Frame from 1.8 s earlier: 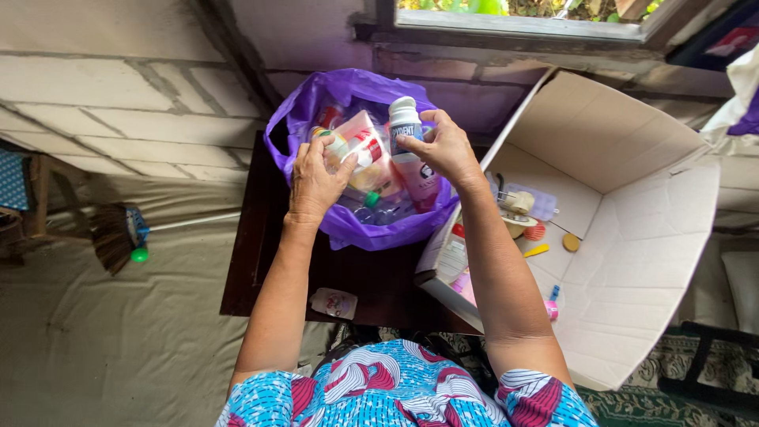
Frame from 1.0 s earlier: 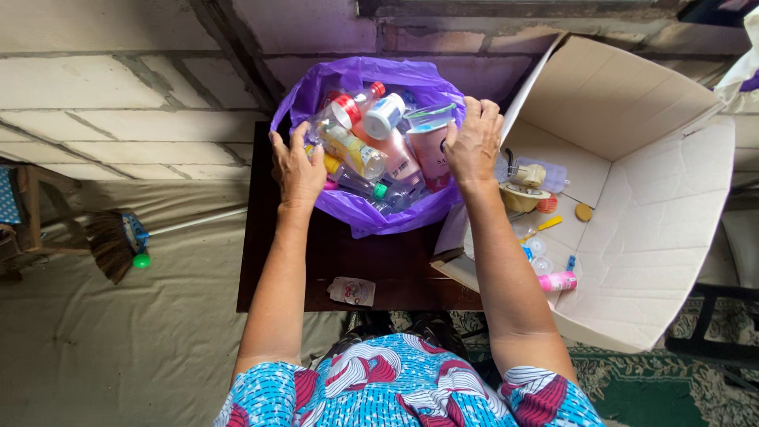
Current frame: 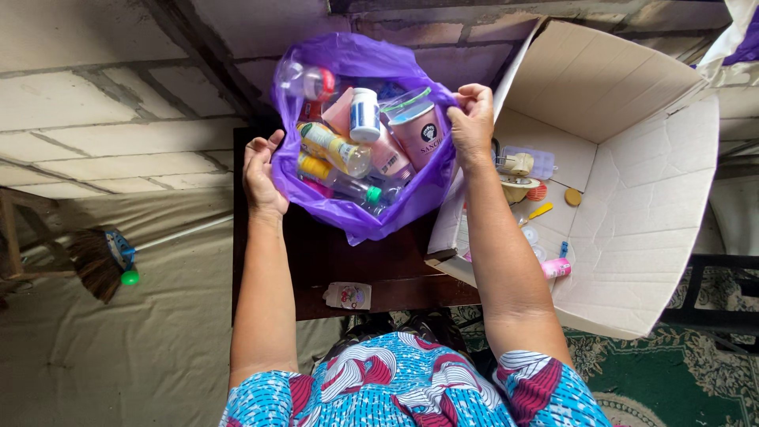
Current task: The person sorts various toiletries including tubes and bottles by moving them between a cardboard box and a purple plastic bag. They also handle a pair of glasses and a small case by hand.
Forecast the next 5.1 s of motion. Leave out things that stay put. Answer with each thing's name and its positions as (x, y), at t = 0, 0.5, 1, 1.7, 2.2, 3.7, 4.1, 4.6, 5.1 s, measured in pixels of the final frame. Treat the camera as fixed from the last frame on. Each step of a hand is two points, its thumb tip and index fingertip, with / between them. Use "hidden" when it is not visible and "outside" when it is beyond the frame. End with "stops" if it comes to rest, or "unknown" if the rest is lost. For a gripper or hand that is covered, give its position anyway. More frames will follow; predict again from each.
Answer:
cardboard box: (578, 178) (578, 178) (578, 178) (578, 178) (581, 186) (597, 250) (596, 234) stops
pink lavojoy tube: hidden hidden hidden (521, 278) (521, 278) (521, 278) (521, 278) (521, 278) (506, 161)
left hand: (267, 151)/(265, 142) (276, 130)/(279, 129) (286, 134)/(263, 115) (457, 174)/(454, 125) (469, 181)/(495, 156) (508, 164)/(509, 125) (542, 153)/(557, 134) (499, 176)/(492, 153) (474, 195)/(469, 161)
right hand: (453, 108)/(464, 89) (444, 101)/(442, 102) (436, 91)/(444, 71) (547, 170)/(559, 157) (568, 187)/(589, 169) (657, 169)/(676, 171) (635, 177)/(665, 161) (547, 197)/(565, 176) (526, 196)/(544, 166)

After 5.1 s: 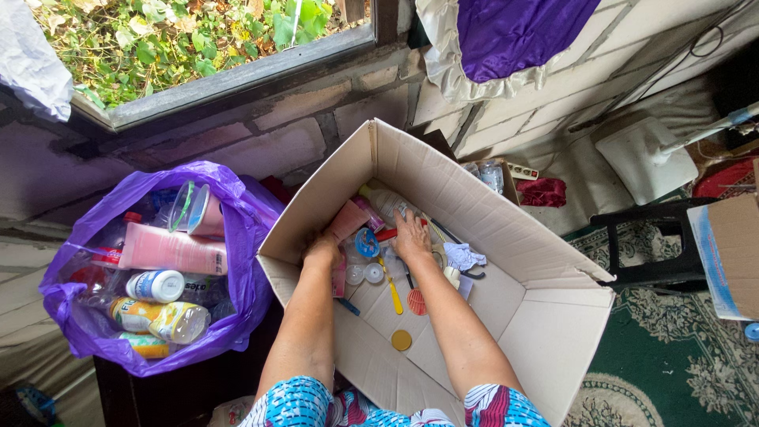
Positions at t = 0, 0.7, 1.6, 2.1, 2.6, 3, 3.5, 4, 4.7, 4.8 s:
pink lavojoy tube: (345, 225) (342, 245) (283, 238) (114, 280) (43, 304) (104, 280) stops
clear Ovale bottle with green cap: (385, 203) (380, 229) (336, 219) (181, 254) (145, 255) (123, 207) stops
left hand: (341, 261)/(328, 227) (346, 253)/(335, 233) (295, 249)/(287, 219) (134, 291)/(95, 268) (43, 334)/outside (63, 332)/(44, 314) (151, 353)/(99, 309) (91, 339)/(39, 317) (60, 313)/(7, 305) (109, 306)/(70, 290)
right hand: (392, 242)/(398, 208) (380, 243)/(394, 224) (337, 232)/(329, 221) (169, 269)/(182, 242) (135, 261)/(166, 234) (166, 242)/(170, 224) (225, 246)/(235, 239) (218, 213)/(233, 211) (255, 217)/(264, 209) (272, 219)/(281, 212)

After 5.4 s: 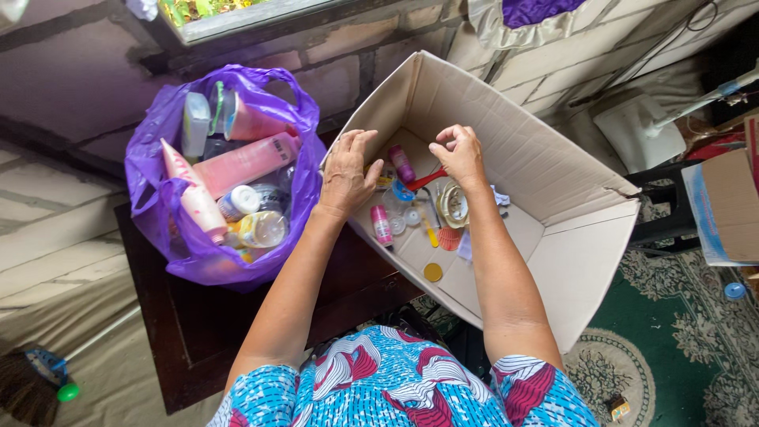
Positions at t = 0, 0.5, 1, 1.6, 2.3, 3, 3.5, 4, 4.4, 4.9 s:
purple plastic bag: (225, 178) (225, 178) (225, 178) (225, 178) (225, 178) (225, 178) (225, 178) (225, 178) (225, 178) (206, 185)
small bottle with purple-pink cap: (401, 164) (401, 164) (402, 163) (389, 183) (377, 192) (387, 184) (384, 144) (261, 130) (200, 179) (192, 173)
red plastic spoon: (426, 179) (426, 179) (425, 176) (422, 184) (399, 189) (406, 184) (403, 141) (274, 109) (225, 157) (233, 147)
clear plastic cup with blue foil lid: (403, 191) (403, 191) (403, 191) (403, 191) (399, 205) (402, 200) (400, 165) (294, 153) (234, 177) (256, 185)
left hand: (380, 162)/(372, 129) (399, 162)/(385, 136) (393, 178)/(397, 151) (387, 190)/(381, 171) (395, 198)/(375, 205) (397, 201)/(384, 190) (388, 168)/(376, 142) (285, 146)/(261, 126) (222, 185)/(172, 167) (235, 211)/(197, 172)
right hand: (432, 147)/(442, 140) (439, 162)/(447, 153) (439, 177)/(438, 166) (444, 181)/(444, 177) (408, 199)/(409, 197) (408, 194)/(409, 191) (410, 158)/(413, 151) (299, 130)/(301, 118) (241, 162)/(244, 141) (269, 141)/(269, 133)

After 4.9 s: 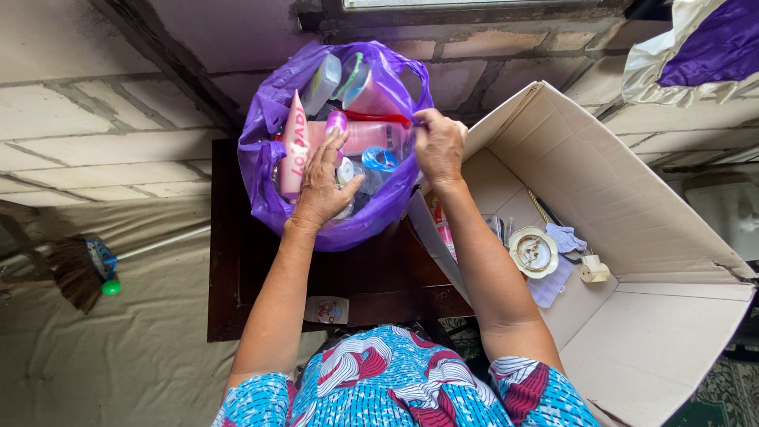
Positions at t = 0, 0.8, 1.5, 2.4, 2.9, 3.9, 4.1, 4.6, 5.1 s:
cardboard box: (575, 249) (575, 249) (569, 245) (569, 225) stops
small bottle with purple-pink cap: (334, 130) (348, 147) stops
small pink bottle with white label: (446, 237) (446, 237) (446, 237) (446, 237) (463, 187) (460, 191) (473, 179) (474, 134) (318, 131)
small clear case with round lids: (469, 249) (469, 249) (469, 249) (469, 249) (475, 213) (485, 193) (497, 180) (493, 130) (343, 112)
left hand: (361, 178)/(345, 132) (438, 189)/(439, 148) (435, 168)/(479, 126) (482, 176)/(480, 157) (463, 208)/(465, 175) (464, 202)/(462, 176) (476, 196)/(474, 167) (480, 158)/(469, 109) (337, 140)/(295, 96)
right hand: (412, 123)/(414, 116) (511, 170)/(521, 159) (539, 202)/(549, 194) (531, 207)/(539, 199) (496, 218)/(503, 194) (495, 208)/(508, 190) (505, 196)/(521, 179) (499, 157)/(513, 127) (357, 136)/(366, 96)

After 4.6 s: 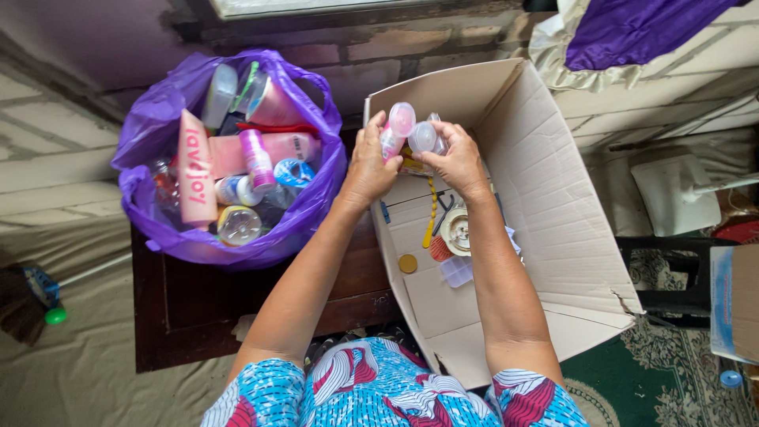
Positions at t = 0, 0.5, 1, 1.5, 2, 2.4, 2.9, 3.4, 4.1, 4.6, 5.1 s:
small pink bottle with white label: (395, 133) (228, 142) (222, 156) stops
small clear case with round lids: (413, 128) (258, 119) (232, 118) stops
black glasses frame: (503, 210) (503, 210) (503, 210) (503, 210) (503, 210) (503, 210) (503, 210) (503, 210) (503, 210) (494, 202) (473, 204)
yellow pencil: (496, 201) (496, 201) (496, 201) (496, 201) (496, 201) (496, 201) (496, 201) (496, 201) (496, 201) (496, 201) (467, 195)
round cream lamp socket: (459, 231) (459, 231) (459, 231) (459, 231) (459, 231) (459, 231) (459, 231) (441, 230) (430, 203) (422, 168) (412, 155)
left hand: (398, 158)/(379, 110) (240, 152)/(185, 110) (192, 174)/(165, 147) (249, 187)/(233, 160) (347, 201)/(346, 170) (430, 197)/(443, 169) (456, 187)/(463, 158) (441, 188)/(437, 166) (426, 192)/(419, 182) (437, 195)/(444, 184) (435, 204)/(437, 186)
right hand: (413, 156)/(426, 125) (262, 146)/(271, 103) (335, 140)/(343, 107) (345, 147)/(354, 130) (437, 184)/(449, 172) (492, 204)/(505, 197) (505, 219)/(518, 213) (473, 218)/(470, 215) (481, 225)/(493, 215) (475, 226)/(493, 214) (470, 218)/(479, 215)

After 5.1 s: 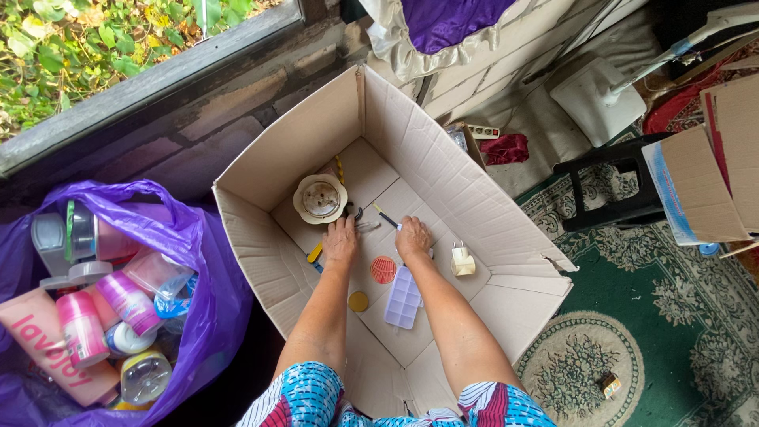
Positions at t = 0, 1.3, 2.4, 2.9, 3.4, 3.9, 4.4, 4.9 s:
cardboard box: (389, 237) (389, 237) (389, 237) (389, 237) (389, 237) (389, 237) (364, 243) (353, 231)
black glasses frame: (390, 221) (373, 247) (63, 356) (32, 363) outside stops
yellow pencil: (382, 213) (386, 196) (139, 236) (91, 289) (51, 323) stops
small black-handled metal tool: (359, 221) (333, 216) (85, 291) outside (8, 379) (20, 396) stops
left hand: (357, 235)/(351, 217) (330, 234)/(333, 213) (90, 325)/(70, 299) (34, 376)/outside (35, 356)/(24, 346) (252, 311)/(194, 281) (225, 257)/(224, 217) (282, 238)/(274, 210)
right hand: (398, 231)/(405, 223) (384, 212)/(387, 206) (151, 236)/(162, 231) (101, 295)/(112, 251) (123, 273)/(120, 249) (284, 250)/(290, 233) (344, 248)/(351, 232) (361, 221)/(370, 198)

